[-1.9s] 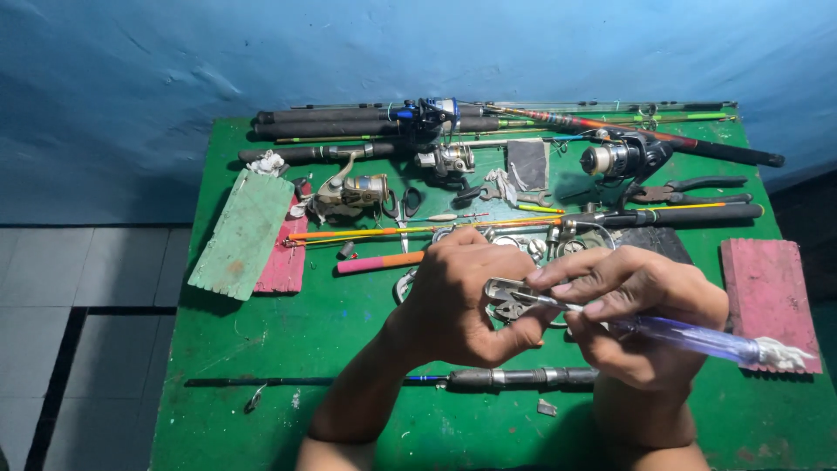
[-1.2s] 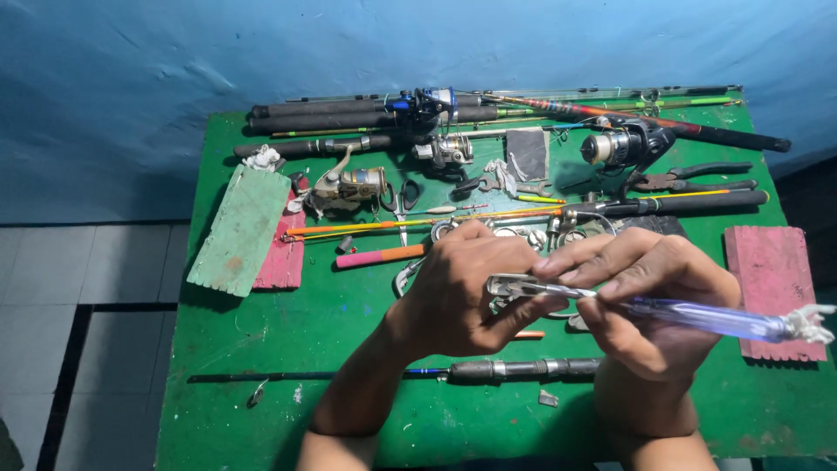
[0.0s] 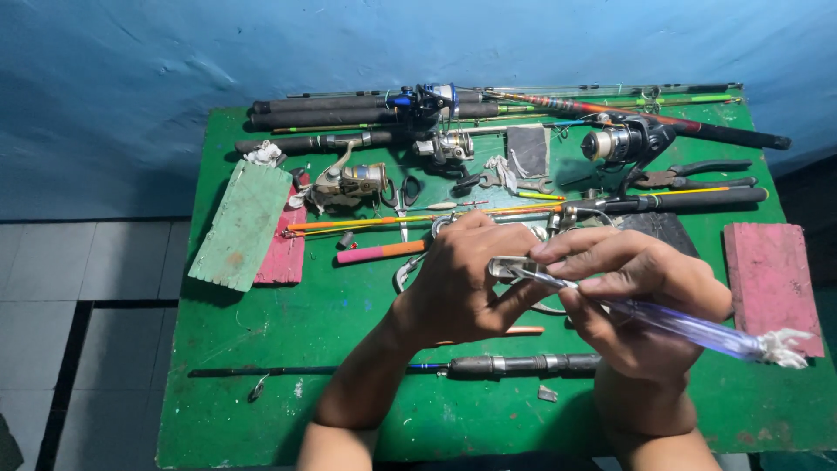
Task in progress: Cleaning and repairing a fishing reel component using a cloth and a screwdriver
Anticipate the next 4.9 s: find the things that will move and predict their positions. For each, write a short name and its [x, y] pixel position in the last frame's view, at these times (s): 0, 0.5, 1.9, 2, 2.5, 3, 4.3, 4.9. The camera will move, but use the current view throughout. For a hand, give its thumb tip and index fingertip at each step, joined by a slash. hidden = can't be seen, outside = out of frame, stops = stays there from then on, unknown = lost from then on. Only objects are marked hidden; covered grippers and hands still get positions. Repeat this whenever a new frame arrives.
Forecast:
silver metal reel body: [515, 272] [519, 271] [521, 276] [522, 276] [517, 283] [521, 284] [508, 256] [523, 287]
screwdriver with clear purple handle: [654, 314] [656, 310] [659, 313] [663, 312] [670, 315] [670, 298] [708, 295] [685, 269]
left hand: [553, 285]/[539, 268] [557, 289]/[540, 269] [556, 294]/[535, 280] [562, 293]/[536, 277] [551, 297]/[538, 281] [554, 298]/[534, 283] [533, 270]/[510, 279] [560, 329]/[499, 305]
right hand: [571, 293]/[588, 294] [573, 293]/[592, 290] [572, 296]/[586, 294] [574, 292]/[591, 294] [579, 303]/[603, 303] [577, 301]/[595, 291] [630, 267]/[659, 260] [632, 244]/[622, 226]

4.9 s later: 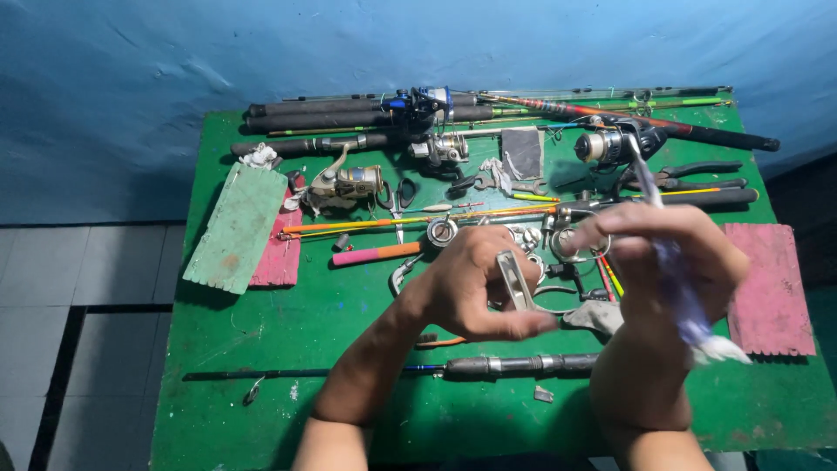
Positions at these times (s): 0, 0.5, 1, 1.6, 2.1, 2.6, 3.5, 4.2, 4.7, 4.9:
silver metal reel body: [515, 283] [521, 310] [505, 250] [498, 250] [500, 255] [503, 260] [507, 273] [509, 268] stops
screwdriver with clear purple handle: [672, 262] [612, 206] [662, 273] [623, 290] [616, 306] [627, 303] [631, 293] [648, 280] [637, 303] [633, 302]
left hand: [553, 324]/[493, 301] [555, 366]/[485, 325] [558, 288]/[513, 261] [550, 270]/[503, 256] [547, 272]/[504, 263] [552, 276]/[508, 269] [553, 292]/[509, 281] [563, 286]/[508, 281] [549, 280]/[505, 270] [549, 277]/[507, 270]
right hand: [620, 238]/[611, 221] [548, 188]/[568, 150] [625, 273]/[618, 237] [568, 284]/[584, 267] [564, 301]/[564, 290] [570, 298]/[576, 291] [576, 305]/[574, 287] [606, 286]/[601, 266] [570, 291]/[587, 288] [564, 289]/[585, 289]

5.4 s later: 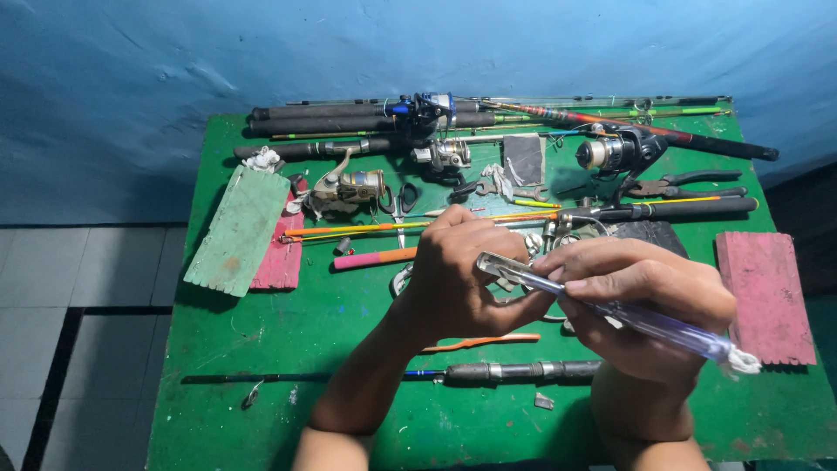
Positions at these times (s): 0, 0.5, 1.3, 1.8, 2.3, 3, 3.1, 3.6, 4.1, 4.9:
screwdriver with clear purple handle: [630, 315] [636, 311] [637, 306] [618, 325] [631, 299] [639, 301] [641, 303] [632, 309] [633, 307] [638, 292]
left hand: [556, 283]/[510, 280] [557, 279]/[511, 276] [557, 285]/[505, 279] [547, 278]/[501, 272] [561, 283]/[514, 279] [556, 285]/[505, 276] [553, 288]/[507, 278] [557, 289]/[511, 285] [555, 296]/[511, 281] [551, 305]/[498, 297]
right hand: [561, 300]/[575, 298] [565, 294]/[580, 291] [577, 291]/[593, 277] [550, 294]/[565, 295] [576, 285]/[590, 270] [581, 283]/[590, 282] [582, 290]/[587, 290] [565, 292]/[579, 291] [569, 292]/[588, 289] [578, 285]/[590, 273]

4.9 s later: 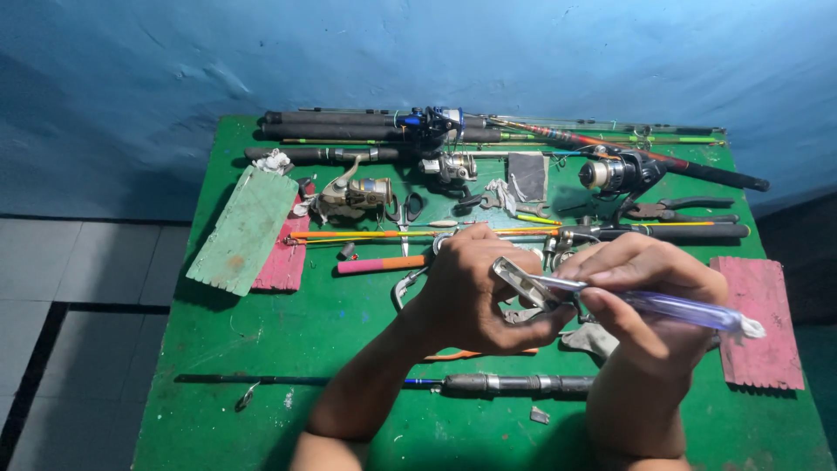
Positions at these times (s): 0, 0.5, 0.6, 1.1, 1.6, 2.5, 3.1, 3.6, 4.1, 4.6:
silver metal reel body: [522, 285] [521, 289] [520, 291] [522, 308] [517, 313] [528, 298] [540, 310] [537, 303] [534, 301] [534, 296]
screwdriver with clear purple handle: [647, 302] [629, 331] [638, 326] [654, 297] [641, 354] [729, 297] [669, 333] [654, 335] [677, 327] [650, 327]
left hand: [562, 312]/[511, 302] [549, 325]/[513, 305] [557, 332]/[522, 311] [547, 351]/[504, 337] [524, 365]/[507, 356] [559, 342]/[513, 330] [582, 349]/[517, 324] [570, 330]/[516, 318] [577, 332]/[522, 319] [568, 311]/[513, 309]
right hand: [589, 294]/[601, 282] [573, 336]/[584, 321] [596, 330]/[597, 319] [618, 303]/[615, 274] [576, 324]/[535, 312] [704, 283]/[627, 261] [593, 330]/[598, 315] [559, 311]/[584, 324] [612, 312]/[634, 306] [575, 314]/[588, 313]

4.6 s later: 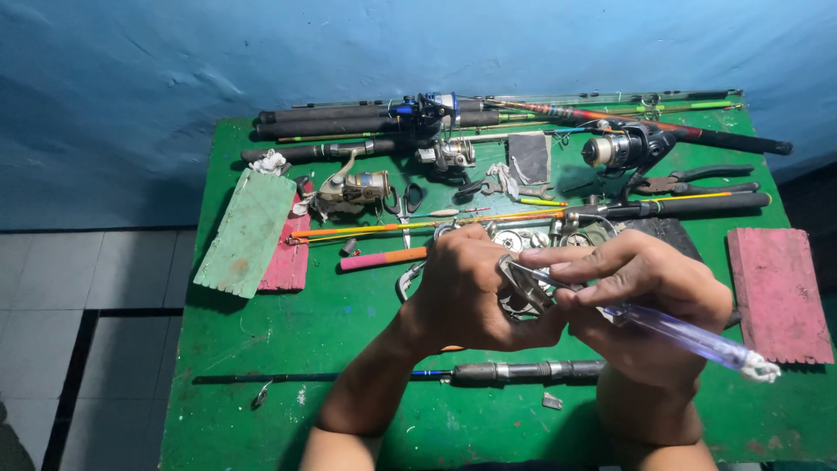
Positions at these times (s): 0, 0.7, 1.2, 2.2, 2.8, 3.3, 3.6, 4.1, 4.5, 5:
silver metal reel body: [526, 288] [519, 314] [534, 289] [527, 291] [526, 293] [522, 287] [523, 288] [529, 277] [526, 287] [509, 281]
screwdriver with clear purple handle: [643, 317] [643, 302] [645, 342] [640, 324] [649, 321] [660, 323] [633, 330] [636, 322] [650, 297] [617, 324]
left hand: [561, 302]/[505, 301] [546, 343]/[488, 322] [572, 319]/[509, 303] [560, 307]/[503, 304] [563, 308]/[507, 307] [562, 305]/[518, 300] [561, 308]/[513, 298] [567, 291]/[523, 280] [562, 296]/[514, 298] [559, 307]/[509, 288]
right hand: [565, 306]/[579, 304] [580, 320]/[587, 304] [554, 319]/[600, 327] [560, 299]/[577, 305] [571, 311]/[590, 308] [582, 298]/[603, 299] [565, 319]/[579, 317] [540, 294]/[584, 309] [570, 295]/[592, 288] [532, 292]/[560, 305]

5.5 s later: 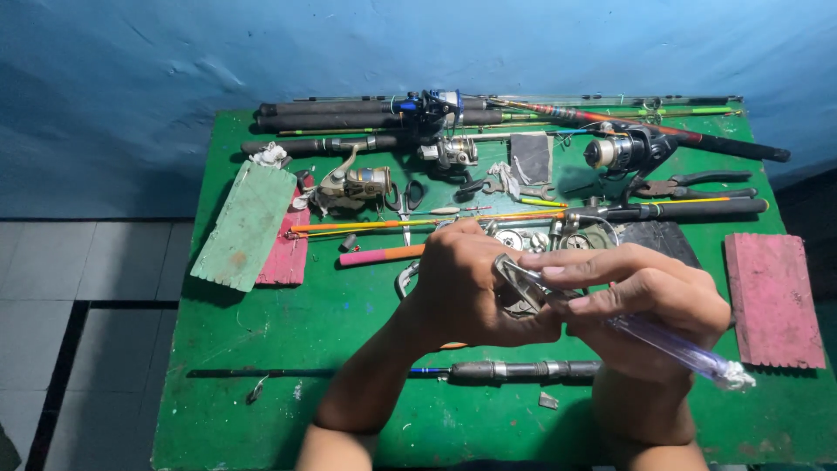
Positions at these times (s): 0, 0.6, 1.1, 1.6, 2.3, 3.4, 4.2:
screwdriver with clear purple handle: [628, 323] [641, 327] [663, 297] [623, 329] [651, 327] [628, 270] [700, 293]
left hand: [566, 312]/[509, 296] [568, 292]/[530, 281] [572, 305]/[522, 306] [558, 304]/[505, 296] [558, 302]/[494, 296] [544, 345]/[495, 333] [551, 332]/[499, 322]
right hand: [553, 313]/[573, 315] [567, 302]/[583, 312] [575, 298]/[597, 292] [544, 303]/[566, 301] [568, 309]/[582, 304] [585, 239]/[561, 244] [656, 277]/[605, 256]

